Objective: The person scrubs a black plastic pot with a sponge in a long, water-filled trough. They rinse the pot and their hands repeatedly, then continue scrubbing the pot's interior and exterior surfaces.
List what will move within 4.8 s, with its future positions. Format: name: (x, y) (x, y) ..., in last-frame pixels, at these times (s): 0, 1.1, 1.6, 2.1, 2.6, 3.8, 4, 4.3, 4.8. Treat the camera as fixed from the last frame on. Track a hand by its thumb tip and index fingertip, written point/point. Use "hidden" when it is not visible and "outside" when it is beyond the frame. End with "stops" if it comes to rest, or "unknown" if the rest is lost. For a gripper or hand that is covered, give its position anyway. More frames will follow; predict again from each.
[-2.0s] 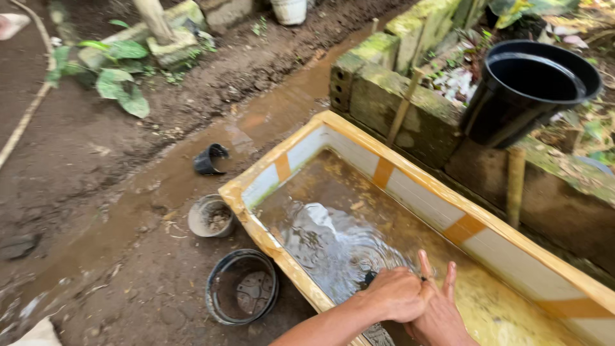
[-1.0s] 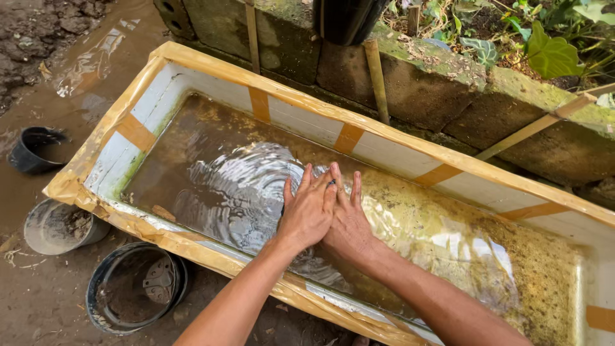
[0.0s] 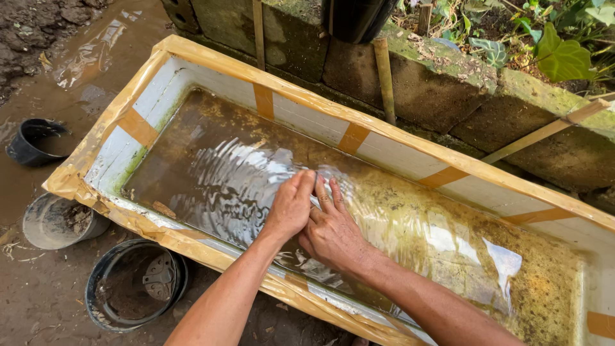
small dark sponge: hidden hidden (334, 208) (308, 198) (322, 192) (352, 263) (338, 259) (341, 250) (309, 240)
left hand: (311, 174)/(318, 179) (338, 194)/(344, 203) (311, 173)/(328, 169) (289, 161)/(313, 153) (303, 159)/(322, 148) (343, 194)/(339, 174) (338, 188)/(332, 176) (332, 186)/(328, 170) (300, 177)/(311, 170)
right hand: (304, 236)/(308, 216) (320, 225)/(335, 226) (352, 140)/(319, 132) (346, 174)/(309, 158) (373, 158)/(334, 137) (357, 163)/(348, 155) (352, 177)/(342, 167) (339, 172)/(341, 152) (310, 216)/(307, 186)

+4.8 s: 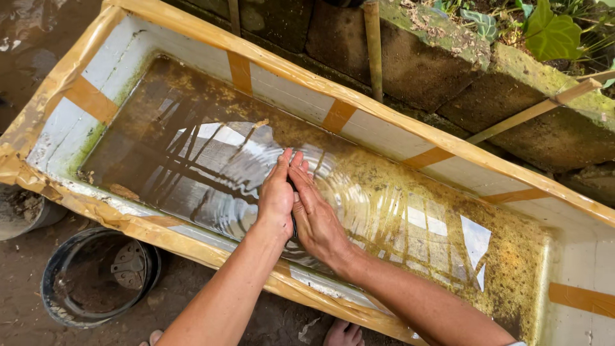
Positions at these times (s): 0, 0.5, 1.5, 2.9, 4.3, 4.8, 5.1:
small dark sponge: (293, 225) (365, 196) (266, 195) (322, 189) (377, 184) stops
left hand: (283, 157)/(294, 149) (237, 146)/(280, 139) (256, 148)/(291, 149) (307, 210)/(308, 199) (219, 136)/(194, 140) (55, 255)/(36, 249) (66, 258)/(55, 258)
right hand: (294, 200)/(291, 167) (370, 184)/(370, 171) (274, 191)/(272, 188) (319, 169)/(319, 167) (366, 193)/(376, 179) (371, 190)/(378, 182) (371, 191)/(379, 179)

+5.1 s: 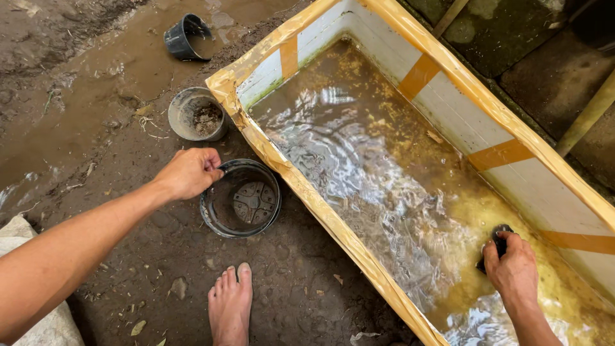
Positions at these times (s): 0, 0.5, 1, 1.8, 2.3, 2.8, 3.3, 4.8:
black plastic pot with drainage holes: (240, 198) (196, 169) (353, 111) (423, 166) (419, 161) (399, 155) (381, 144) (415, 189)
small dark sponge: (497, 242) (495, 240) (485, 243) (405, 183) (408, 183) (409, 184) (478, 220) hidden
left hand: (220, 178)/(212, 174) (242, 274)/(242, 251) (305, 158)/(311, 131) (385, 170)/(393, 149) (384, 158)/(377, 138) (365, 150)/(371, 113) (355, 157)/(358, 109) (396, 184)/(416, 164)
right hand: (489, 243)/(502, 234) (488, 240)/(501, 230) (482, 238)/(490, 232) (399, 198)/(409, 168) (390, 215)/(393, 196) (412, 204)/(411, 191) (459, 228)/(480, 213) (384, 202)/(383, 196)

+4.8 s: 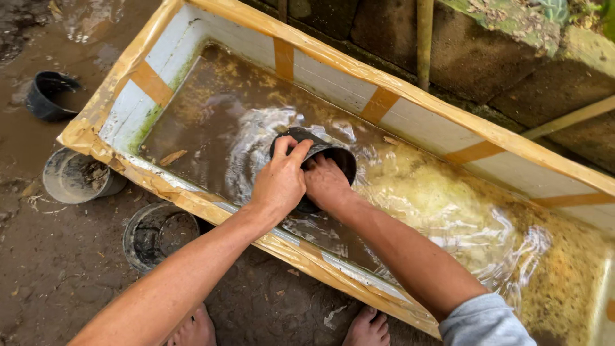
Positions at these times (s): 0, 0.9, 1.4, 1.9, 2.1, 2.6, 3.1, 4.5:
black plastic pot with drainage holes: (315, 165) (326, 160) (314, 154) (319, 154) (320, 158) (329, 157) (328, 156) (336, 137)
small dark sponge: hidden (389, 165) (383, 187) hidden hidden hidden (329, 169) hidden
left hand: (294, 168)/(305, 142) (306, 142)/(311, 124) (293, 130)/(299, 113) (303, 136)/(302, 124) (312, 140)/(312, 126) (316, 138)/(324, 123) (312, 136)/(319, 120) (319, 141)/(297, 107)
right hand: (305, 185)/(303, 180) (390, 185)/(389, 170) (381, 180)/(381, 168) (289, 164)/(279, 163) (306, 188)/(302, 183) (336, 187)/(328, 183) (318, 189)/(312, 184) (330, 188)/(331, 180)

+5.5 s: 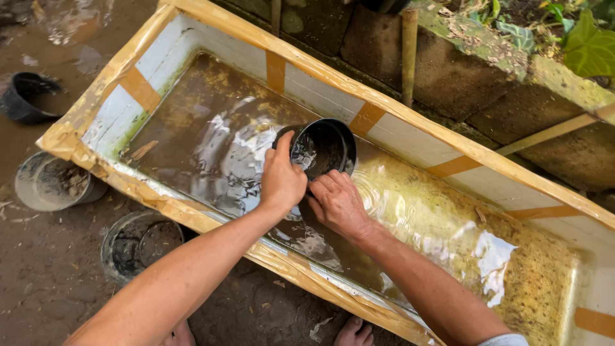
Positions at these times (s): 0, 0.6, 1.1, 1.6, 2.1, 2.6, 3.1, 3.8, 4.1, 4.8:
black plastic pot with drainage holes: (319, 154) (317, 149) (305, 150) (298, 150) (295, 148) (294, 151) (295, 157) (302, 161) (297, 155) (303, 152)
small dark sponge: hidden (316, 177) (394, 168) (343, 191) (314, 166) (322, 158) (384, 151) hidden hidden hidden
left hand: (294, 165)/(288, 130) (298, 172)/(286, 133) (282, 168)/(264, 125) (281, 178)/(273, 159) (278, 165)/(262, 150) (272, 166)/(262, 119) (266, 154)/(262, 127) (270, 182)/(262, 132) (265, 179)/(269, 127) (275, 175)/(275, 120)
right hand: (310, 198)/(313, 191) (324, 197)/(319, 186) (386, 188)/(390, 170) (340, 192)/(341, 177) (314, 196)/(304, 175) (334, 184)/(322, 164) (380, 184)/(379, 160) (279, 175)/(275, 159) (286, 184)/(282, 170) (295, 179)/(285, 169)

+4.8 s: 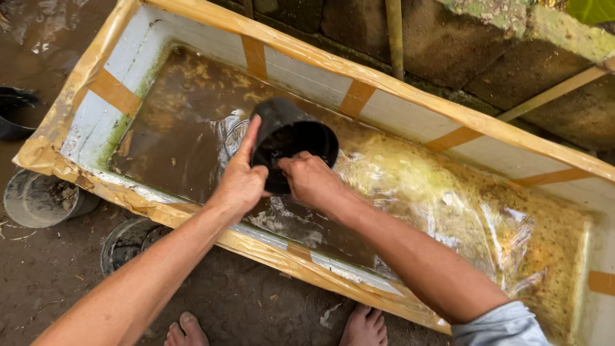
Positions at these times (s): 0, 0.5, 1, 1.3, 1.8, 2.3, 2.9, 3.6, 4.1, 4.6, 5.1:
black plastic pot with drainage holes: (293, 146) (312, 138) (310, 137) (295, 147) (286, 153) (299, 167) (311, 181) (313, 174) (318, 175) (317, 177) (316, 181)
small dark sponge: hidden hidden hidden hidden (413, 164) (300, 157) hidden hidden hidden hidden hidden
left hand: (267, 173)/(261, 115) (283, 167)/(269, 106) (282, 172)/(265, 111) (266, 162)/(257, 111) (258, 162)/(256, 135) (271, 177)/(268, 145) (279, 181)/(285, 148) (285, 178)/(284, 145) (286, 182)/(290, 147) (286, 182)/(286, 146) (289, 183)/(292, 147)
right hand: (289, 174)/(278, 165) (282, 147)/(278, 139) (279, 143)/(277, 132) (305, 195)/(299, 182) (394, 179)/(401, 161) (301, 166)/(304, 150) (294, 184)/(291, 175) (301, 172)/(299, 166) (292, 177)/(290, 162) (300, 195)/(290, 187) (312, 179)/(309, 163)

